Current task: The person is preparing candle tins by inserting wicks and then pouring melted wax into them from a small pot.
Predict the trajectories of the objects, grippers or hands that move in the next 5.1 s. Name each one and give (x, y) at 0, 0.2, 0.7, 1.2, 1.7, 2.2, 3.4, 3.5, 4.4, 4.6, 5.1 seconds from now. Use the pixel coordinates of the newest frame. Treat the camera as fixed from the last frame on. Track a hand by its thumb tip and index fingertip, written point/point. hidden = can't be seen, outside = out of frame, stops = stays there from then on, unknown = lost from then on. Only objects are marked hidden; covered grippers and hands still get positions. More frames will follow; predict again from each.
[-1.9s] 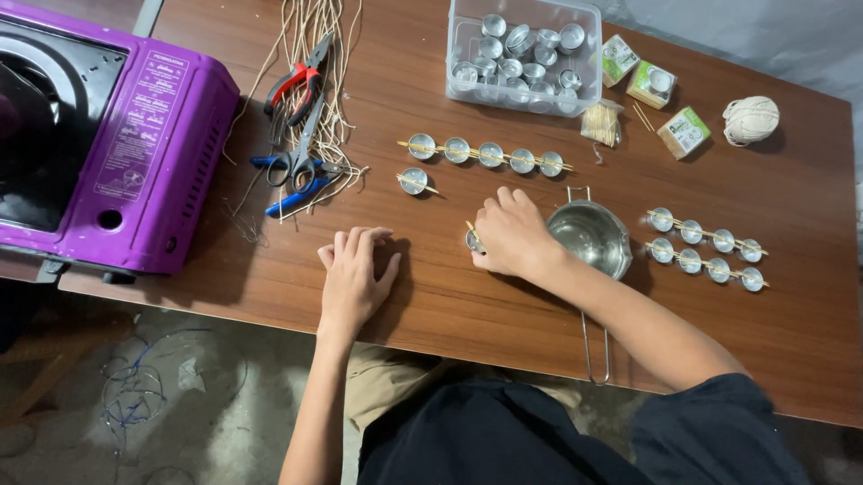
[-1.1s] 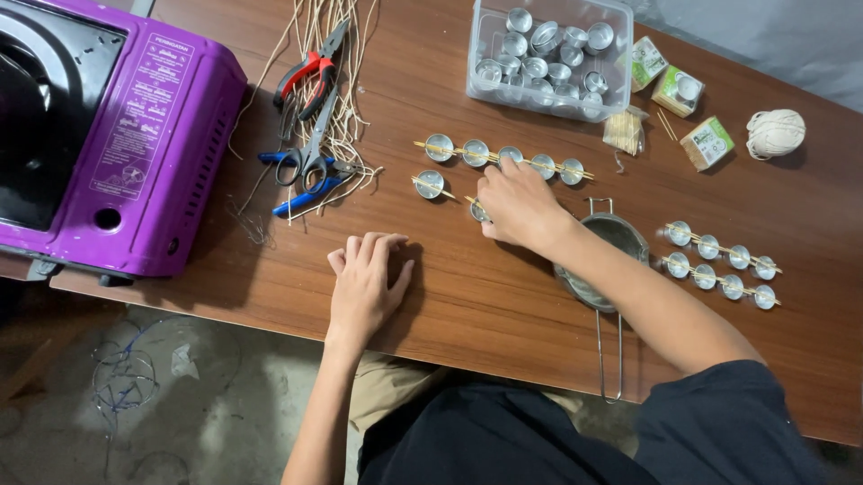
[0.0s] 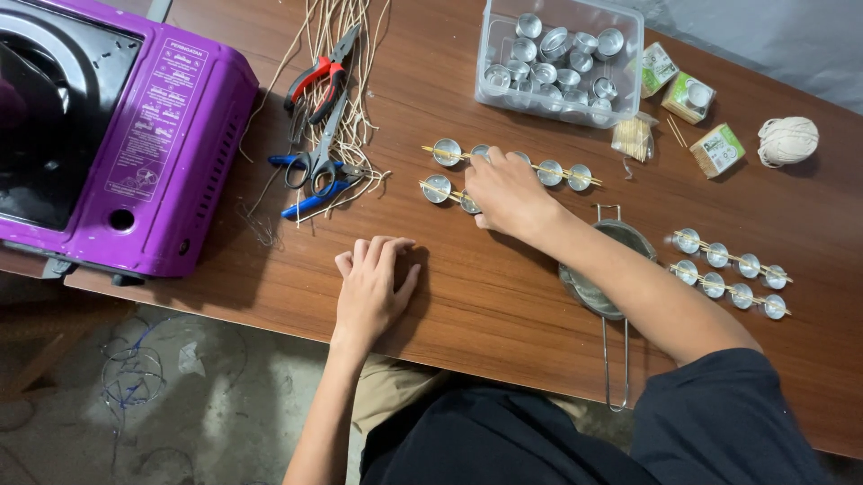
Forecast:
candle tin with wick and toothpicks: (688, 241) (688, 241) (688, 241) (688, 241) (690, 232) (578, 218) (481, 286) (482, 286) (523, 284) stops
left hand: (416, 271)/(410, 246) (416, 271)/(410, 246) (499, 268)/(501, 263) (623, 244)/(635, 227) (566, 214)/(580, 198) (475, 243)/(484, 227) (477, 310)/(464, 242) (478, 308)/(465, 242) (517, 307)/(514, 244) stops
right hand: (486, 218)/(482, 185) (491, 222)/(494, 187) (749, 262)/(749, 247) (697, 261)/(710, 230) (691, 249)/(703, 226) (581, 244)/(596, 209) (650, 329)/(642, 327) (622, 347)/(607, 336) (590, 344)/(583, 337) stops

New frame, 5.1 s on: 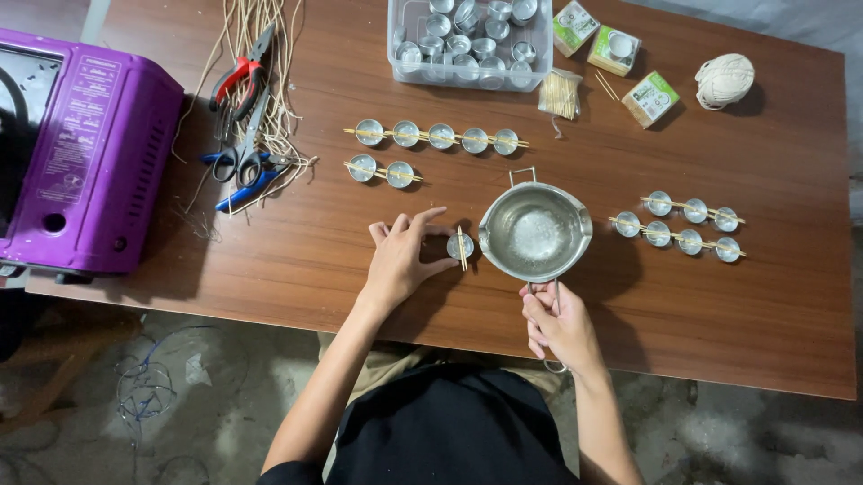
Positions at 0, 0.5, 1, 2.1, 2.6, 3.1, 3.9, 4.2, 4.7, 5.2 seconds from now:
candle tin with wick and toothpicks: (460, 245) (462, 244) (462, 244) (461, 244) (460, 238) (444, 223) (446, 220) (450, 204) (441, 178) (435, 175)
left hand: (456, 265)/(443, 207) (455, 264)/(444, 207) (454, 263)/(445, 207) (456, 263)/(445, 206) (455, 258)/(439, 204) (445, 244)/(417, 197) (364, 241)/(334, 207) (362, 239)/(330, 206) (357, 235)/(328, 203) (356, 233)/(327, 202)
right hand: (526, 299)/(521, 294) (525, 298)/(519, 292) (525, 298)/(519, 292) (525, 299)/(519, 293) (527, 296)/(521, 292) (550, 286)/(568, 287) (445, 241)/(460, 206) (451, 222)/(461, 191) (444, 196)/(447, 167) (438, 193)/(439, 162)

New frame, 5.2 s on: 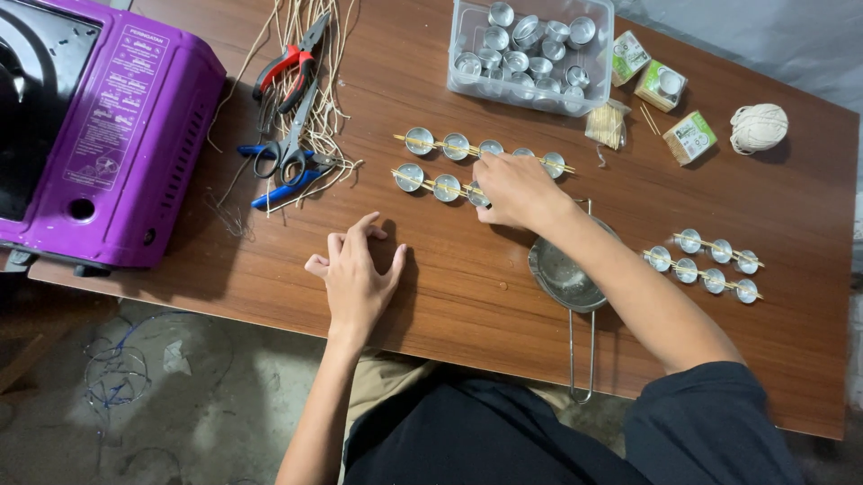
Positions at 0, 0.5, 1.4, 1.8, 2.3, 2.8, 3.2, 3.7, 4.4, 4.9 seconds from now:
small steel pouring pot with wire handle: (574, 264) (574, 264) (574, 264) (574, 264) (574, 264) (574, 264) (575, 266) (559, 288) (528, 293) (529, 293)
candle tin with wick and toothpicks: (553, 164) (553, 164) (561, 172) (558, 178) (560, 182) (560, 182) (558, 184) (552, 200) (524, 202) (520, 201)
left hand: (401, 249)/(376, 214) (401, 248)/(377, 215) (403, 249)/(378, 213) (403, 248)/(378, 214) (407, 250)/(383, 214) (589, 379)/(580, 350) (582, 332)/(586, 341) (560, 354)/(557, 369) (524, 357)/(524, 372) (524, 356)/(524, 372)
right hand: (482, 212)/(485, 181) (549, 179)/(556, 144) (558, 192)/(566, 163) (560, 194)/(565, 169) (562, 195)/(566, 171) (560, 200)/(562, 171) (560, 199)/(562, 172) (557, 216)/(561, 189) (527, 216)/(532, 189) (520, 214)/(528, 187)

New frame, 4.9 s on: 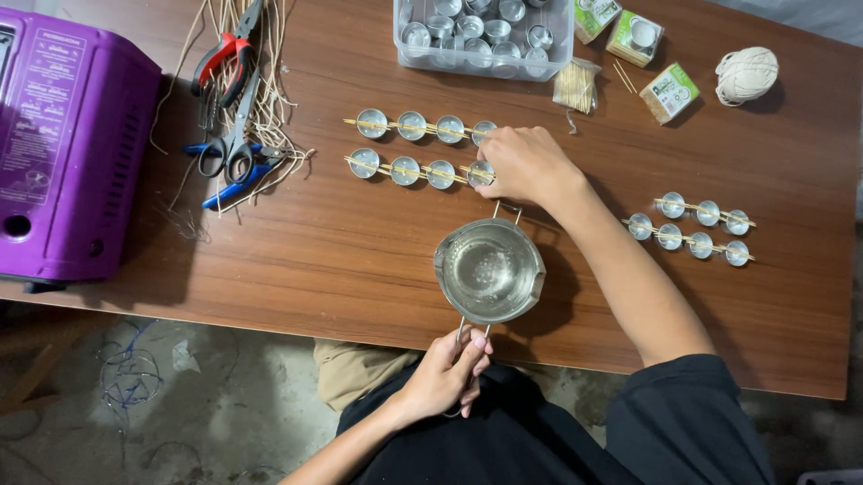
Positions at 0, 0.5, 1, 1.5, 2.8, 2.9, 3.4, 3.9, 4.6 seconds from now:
small steel pouring pot with wire handle: (489, 271) (489, 271) (489, 270) (496, 264) (572, 179) (573, 175) (578, 162) (584, 166) (584, 166)
candle tin with wick and toothpicks: (673, 205) (673, 205) (673, 205) (673, 205) (673, 205) (673, 205) (673, 197) (688, 198) (406, 241)
left hand: (485, 336)/(487, 352) (484, 337)/(488, 352) (483, 337)/(487, 352) (495, 330)/(497, 346) (572, 240)/(577, 252) (576, 236)/(580, 249) (587, 223)/(589, 233) (499, 252)/(492, 245) (340, 251)/(321, 233)
right hand: (480, 188)/(488, 158) (476, 190)/(483, 159) (474, 193)/(483, 161) (576, 188)/(574, 190) (722, 235)/(733, 208) (715, 226)/(719, 195) (680, 220)/(677, 188) (692, 224)/(698, 191) (420, 258)/(413, 224)

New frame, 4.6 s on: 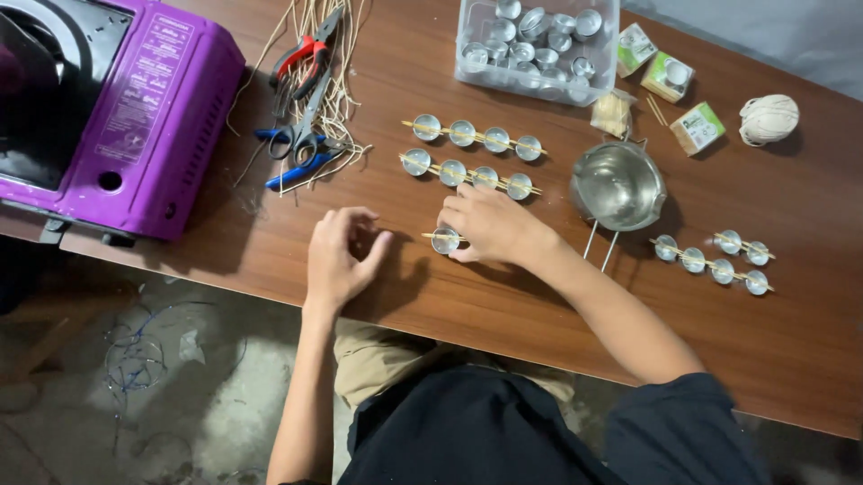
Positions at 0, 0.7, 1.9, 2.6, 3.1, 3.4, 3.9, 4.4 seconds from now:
small steel pouring pot with wire handle: (618, 186) (618, 186) (615, 189) (589, 243) (550, 250) (546, 251) (541, 247) (540, 246)
candle tin with wick and toothpicks: (445, 240) (438, 243) (465, 256) stops
left hand: (391, 238)/(376, 219) (443, 274)/(425, 206) (468, 286)/(459, 209) (466, 301)/(452, 207) (459, 283)/(443, 210) (458, 277)/(444, 209) (458, 275)/(447, 209) (461, 271)/(453, 211)
right hand: (456, 257)/(454, 224) (505, 243)/(514, 234) (582, 256)/(577, 259) (571, 332)/(575, 334) (539, 338)/(541, 339) (535, 339)/(538, 341) (533, 337)/(535, 340) (529, 333)/(543, 343)

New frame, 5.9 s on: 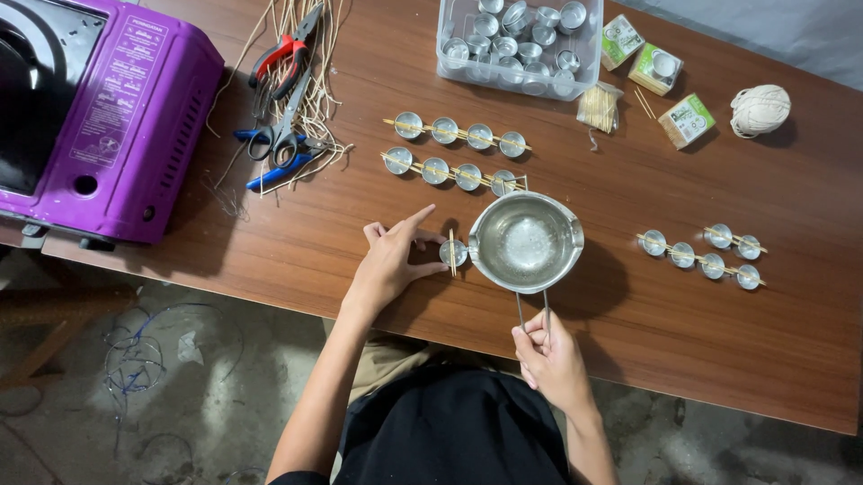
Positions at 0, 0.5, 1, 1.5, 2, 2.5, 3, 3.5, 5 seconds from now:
small steel pouring pot with wire handle: (526, 241) (527, 242) (533, 242) (542, 245) (548, 244) (552, 244) (556, 249) stops
candle tin with wick and toothpicks: (453, 252) (453, 252) (447, 246) (411, 218) (390, 199) stops
left hand: (448, 269)/(434, 208) (448, 271)/(434, 209) (447, 265)/(421, 202) (416, 238)/(365, 186) (397, 215)/(339, 175) (397, 209)/(336, 170) (400, 211)/(340, 175) (399, 224)/(337, 181) (379, 209)/(360, 193)
right hand: (516, 330)/(530, 340) (517, 330)/(534, 342) (523, 330)/(540, 342) (531, 330)/(548, 344) (536, 330)/(553, 342) (540, 330)/(557, 342) (541, 333)/(557, 345) (545, 334)/(558, 343) (730, 249)/(726, 222)

